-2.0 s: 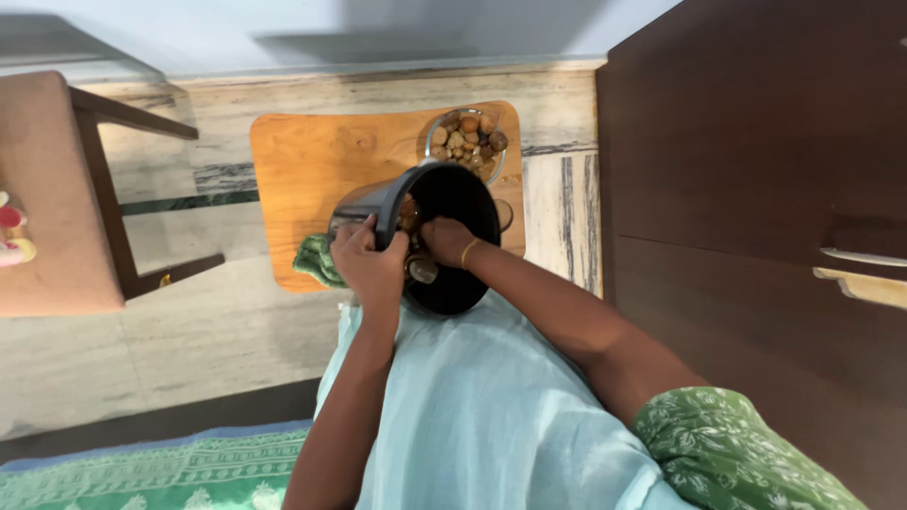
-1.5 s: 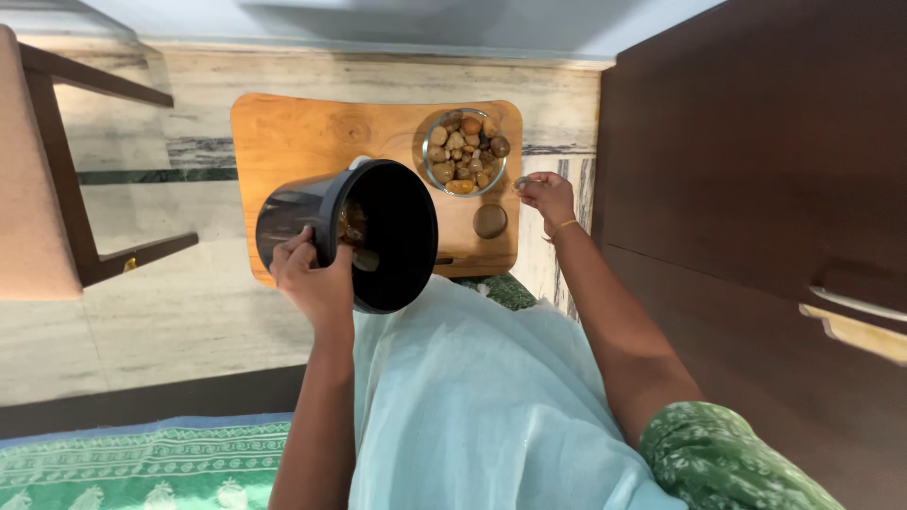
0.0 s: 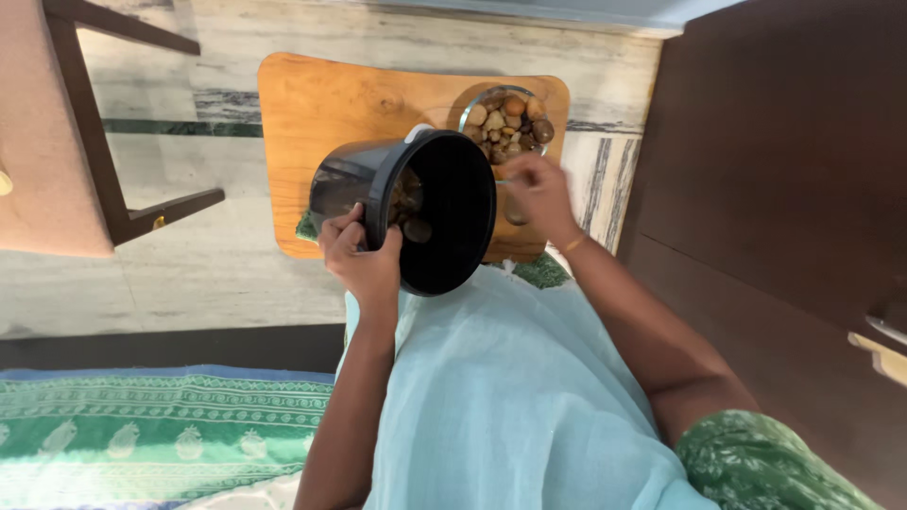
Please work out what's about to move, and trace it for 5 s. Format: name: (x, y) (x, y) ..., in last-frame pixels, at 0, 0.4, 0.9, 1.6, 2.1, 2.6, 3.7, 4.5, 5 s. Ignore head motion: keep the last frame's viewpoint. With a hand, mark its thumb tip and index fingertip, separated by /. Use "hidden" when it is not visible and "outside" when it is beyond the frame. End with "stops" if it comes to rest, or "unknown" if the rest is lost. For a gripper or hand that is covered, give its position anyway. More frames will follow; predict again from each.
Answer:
black plastic bucket: (405, 210) (409, 235) (411, 252) (418, 237) (405, 212) (407, 205) (388, 202) (386, 202) (382, 239)
small dark pebble: hidden hidden hidden hidden (550, 152) (551, 153) (523, 137) hidden hidden
left hand: (391, 231)/(372, 249) (394, 253)/(374, 274) (392, 265)/(370, 282) (399, 252)/(378, 271) (386, 232)/(371, 253) (388, 227)/(370, 250) (368, 229)/(352, 249) (362, 227)/(341, 253) (346, 252)/(318, 281)
right hand: (512, 177)/(508, 167) (412, 243)/(416, 235) (420, 252)/(420, 244) (513, 210)/(513, 200) (542, 157)/(555, 153) (545, 153)/(553, 156) (524, 137)/(525, 136) (540, 150)/(541, 150) (486, 191)/(482, 181)

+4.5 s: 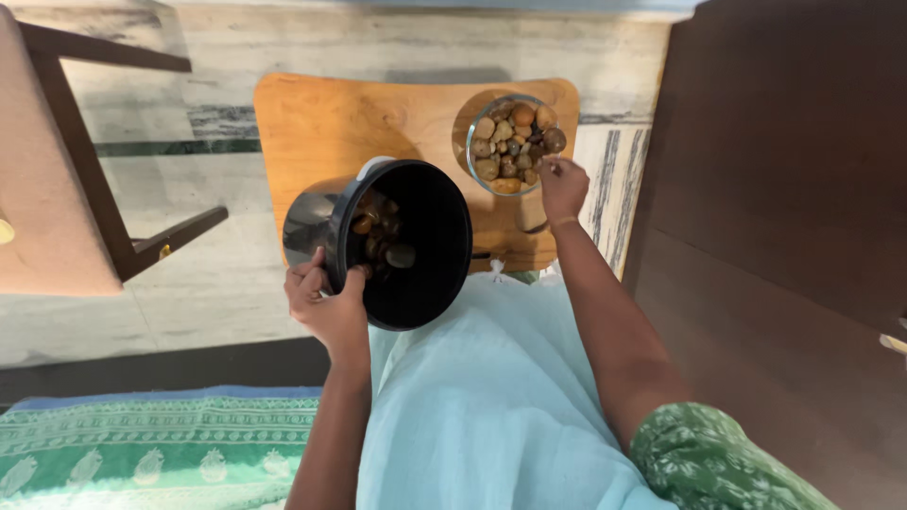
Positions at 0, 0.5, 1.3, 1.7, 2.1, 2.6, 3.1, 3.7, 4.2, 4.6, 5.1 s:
black plastic bucket: (380, 242) (376, 287) (392, 390) (390, 385) (370, 339) (366, 261) (376, 245) (374, 242) (374, 246) (370, 246) (366, 248)
squarish yellow stone: hidden hidden hidden hidden (417, 308) (534, 175) (516, 134) stops
left hand: (357, 269)/(336, 298) (341, 301)/(314, 332) (377, 394)/(344, 417) (368, 380)/(335, 407) (347, 342)/(324, 362) (340, 287)/(328, 311) (346, 279)/(337, 306) (343, 279)/(335, 302) (345, 282)/(334, 308) stops
right hand: (543, 163)/(544, 162) (482, 229)/(477, 218) (416, 279)/(421, 261) (399, 280)/(411, 276) (434, 287)/(422, 284) (547, 176)/(544, 176) (526, 134)/(526, 130) (528, 136)/(531, 129) (515, 149)/(521, 126) (523, 142)/(527, 130) (526, 129)/(529, 126)

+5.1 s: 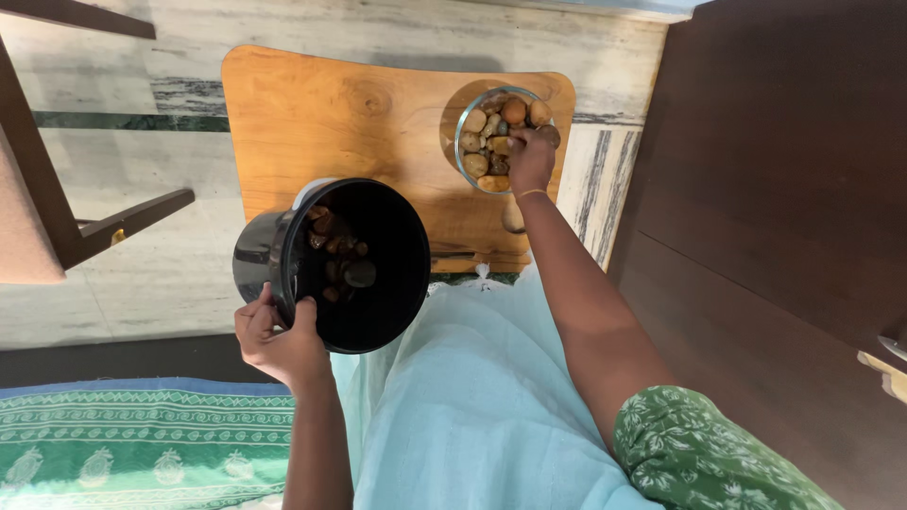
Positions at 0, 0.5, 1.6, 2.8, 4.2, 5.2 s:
black plastic bucket: (335, 264) (330, 262) (345, 242) (363, 238) (380, 293) (379, 321)
left hand: (303, 303)/(293, 331) (300, 301)/(288, 325) (315, 281)/(302, 306) (339, 271)/(322, 296) (347, 309)/(327, 321) (362, 322)/(343, 319)
right hand: (511, 139)/(514, 136) (530, 127)/(538, 121) (517, 120)/(524, 92) (511, 120)/(514, 92) (423, 262)/(408, 248) (400, 271)/(404, 266)

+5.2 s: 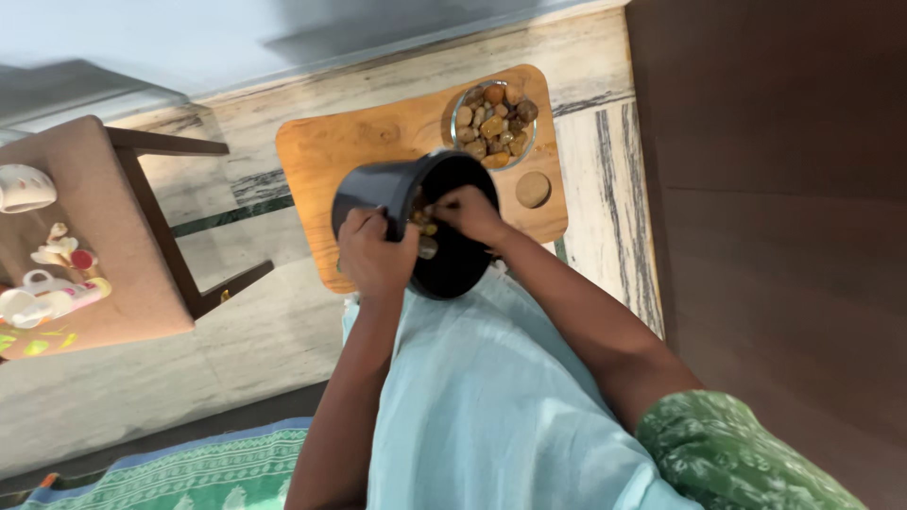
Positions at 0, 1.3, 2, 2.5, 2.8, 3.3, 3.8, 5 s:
black plastic bucket: (417, 220) (410, 149) (406, 170) (410, 195) (411, 203) (426, 199) (429, 189) (424, 159)
left hand: (404, 222)/(389, 223) (393, 176)/(383, 185) (389, 192)/(377, 204) (405, 208)/(392, 207) (407, 214)/(396, 210) (438, 216)/(421, 206) (453, 207)/(440, 203) (413, 174)/(400, 172)
right hand: (433, 217)/(436, 216) (565, 130)/(565, 132) (494, 140)/(484, 132) (410, 217)/(403, 203) (419, 237)/(410, 209) (417, 232)/(411, 214) (419, 229)/(407, 210) (412, 208)/(408, 189)

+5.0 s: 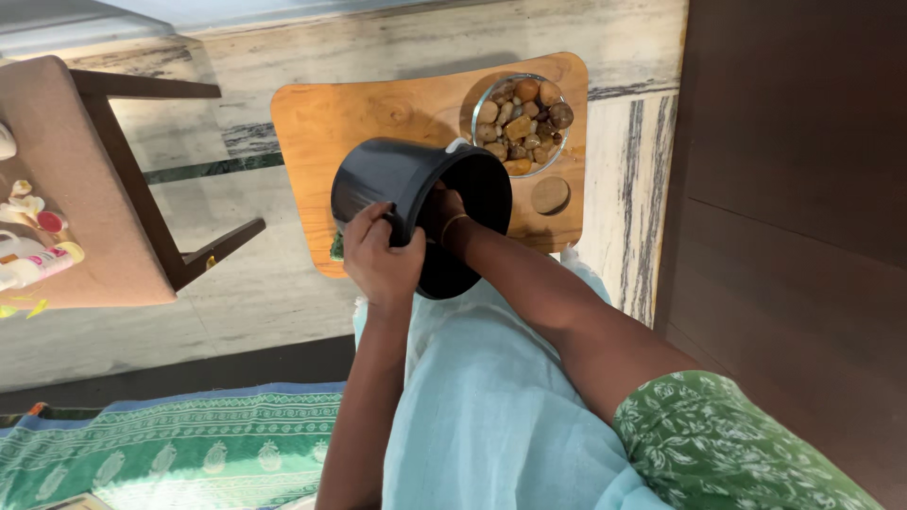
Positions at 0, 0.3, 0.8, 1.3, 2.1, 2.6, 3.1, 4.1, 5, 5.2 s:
black plastic bucket: (422, 213) (423, 213) (394, 210) (387, 218) (364, 227) stops
handful of small pebbles: hidden hidden (461, 214) (535, 175) (540, 142) (541, 141) (539, 141) (535, 142) (550, 140) (574, 146)
left hand: (408, 228)/(394, 227) (406, 229)/(394, 226) (387, 229)/(373, 235) (377, 238)/(364, 250) (357, 252)/(346, 268) (354, 253)/(345, 269) (354, 255)/(343, 270) stops
right hand: (413, 225)/(410, 200) (414, 217)/(410, 196) (467, 222)/(473, 218) (537, 171)/(533, 160) (538, 125)/(534, 119) (530, 117)/(530, 116) (518, 96)/(523, 93) (529, 136)/(537, 130) (558, 127)/(564, 127) (584, 131)/(582, 129)

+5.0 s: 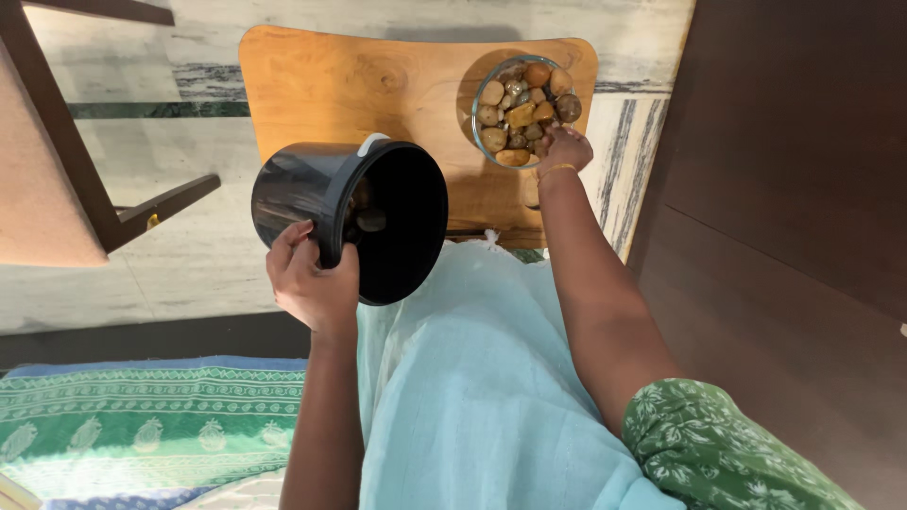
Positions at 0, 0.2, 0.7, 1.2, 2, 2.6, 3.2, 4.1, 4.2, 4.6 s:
black plastic bucket: (351, 217) (353, 218) (351, 220) (357, 216) (380, 257) (374, 385) (348, 362) (367, 364) (370, 361) (378, 317)
handful of small pebbles: (547, 142) (570, 151) hidden hidden hidden hidden hidden hidden hidden hidden
left hand: (336, 250)/(325, 264) (336, 250)/(326, 261) (338, 247)/(326, 260) (339, 245)/(327, 257) (341, 272)/(325, 289) (341, 380)/(311, 402) (301, 363)/(275, 390) (327, 360)/(296, 386) (330, 357)/(300, 381) (331, 310)/(310, 341)
right hand: (557, 130)/(564, 131) (582, 138)/(580, 135) (578, 159)/(578, 145) (539, 108)/(538, 90) (576, 205)/(570, 193) (382, 309)/(400, 287) (395, 287)/(400, 283) (384, 299)/(376, 290) (377, 296)/(378, 289) (388, 323)/(386, 301)

